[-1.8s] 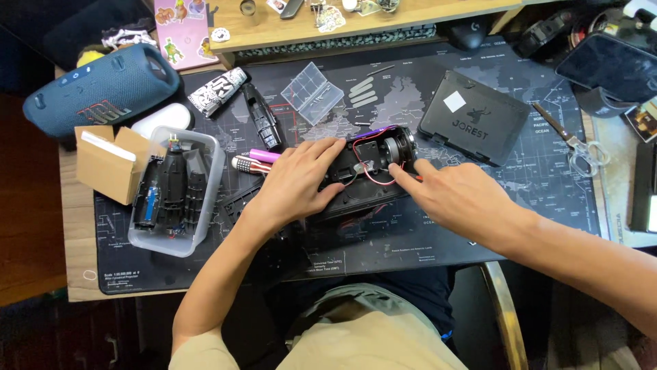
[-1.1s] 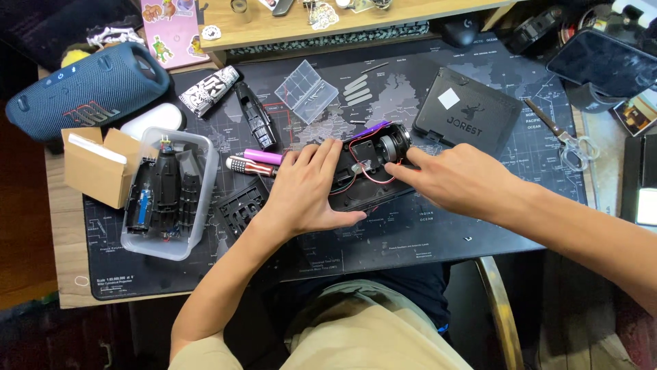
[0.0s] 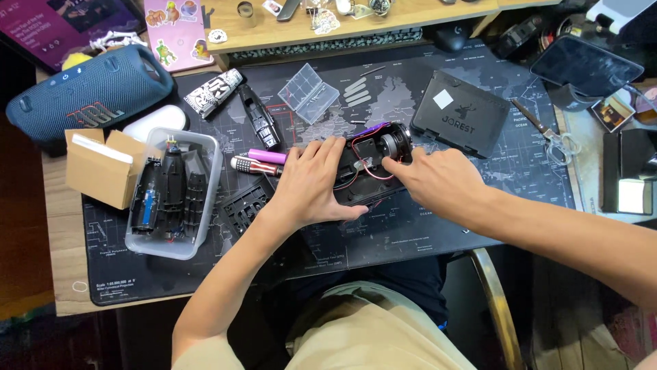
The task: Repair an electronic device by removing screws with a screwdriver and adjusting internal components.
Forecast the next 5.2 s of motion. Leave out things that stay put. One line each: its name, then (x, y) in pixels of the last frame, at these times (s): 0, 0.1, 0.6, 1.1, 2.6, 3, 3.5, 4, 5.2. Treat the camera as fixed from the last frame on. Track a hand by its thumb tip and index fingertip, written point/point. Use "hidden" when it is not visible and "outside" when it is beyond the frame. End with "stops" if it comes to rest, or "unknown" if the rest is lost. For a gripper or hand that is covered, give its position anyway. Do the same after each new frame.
left hand: (360, 212)/(343, 138) (361, 212)/(344, 138) (359, 214)/(344, 139) (359, 214)/(345, 141) (363, 221)/(349, 138) (364, 216)/(348, 135) (363, 216)/(349, 134) (364, 217)/(349, 142) (354, 215)/(343, 154)
right hand: (416, 177)/(389, 159) (415, 175)/(388, 158) (411, 172)/(385, 160) (401, 168)/(392, 167) (379, 120)/(391, 110) (380, 115)/(390, 120) (373, 124)/(386, 118) (373, 127)/(385, 121) (377, 133)/(387, 129)

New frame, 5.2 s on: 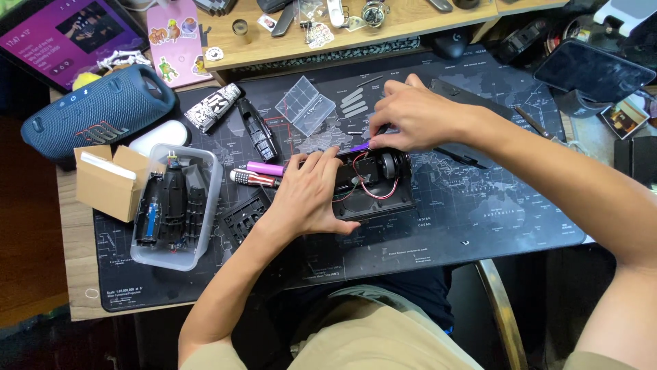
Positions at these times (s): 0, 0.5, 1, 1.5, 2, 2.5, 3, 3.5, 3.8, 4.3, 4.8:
orange and black screwdriver: hidden hidden (379, 141) (380, 140) (381, 142) (381, 144) (381, 143) (384, 143) (385, 155) (395, 133) (405, 146)
left hand: (349, 227)/(338, 167) (356, 230)/(338, 163) (340, 197)/(336, 163) (339, 182)/(331, 166) (338, 177)/(324, 164) (335, 165)/(327, 164) (335, 164)/(325, 163) (341, 176)/(330, 165) (349, 181)/(334, 171) (344, 168)/(333, 167) (338, 161)/(329, 163)
right hand: (371, 146)/(381, 141) (367, 142)/(382, 134) (372, 143)/(381, 138) (371, 146)/(381, 137) (372, 143)/(385, 137) (372, 145)/(382, 140) (368, 153)/(383, 140) (369, 152)/(389, 141) (373, 173)/(383, 158) (384, 136)/(400, 130) (392, 150)/(387, 132)

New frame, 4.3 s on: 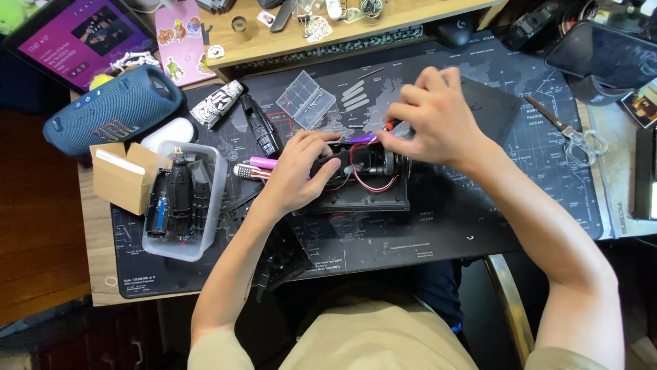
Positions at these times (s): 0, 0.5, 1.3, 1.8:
orange and black screwdriver: (391, 125) (402, 138) (386, 156) (395, 174)
black inner cover plate with wires: (343, 162) (341, 156) (347, 151) (357, 178)
left hand: (340, 161)/(329, 161) (333, 154)/(325, 157) (331, 154)/(322, 154) (347, 189)/(343, 189)
right hand: (380, 128)/(396, 122) (389, 143)/(382, 124) (380, 150)/(376, 147) (392, 165)/(394, 155)

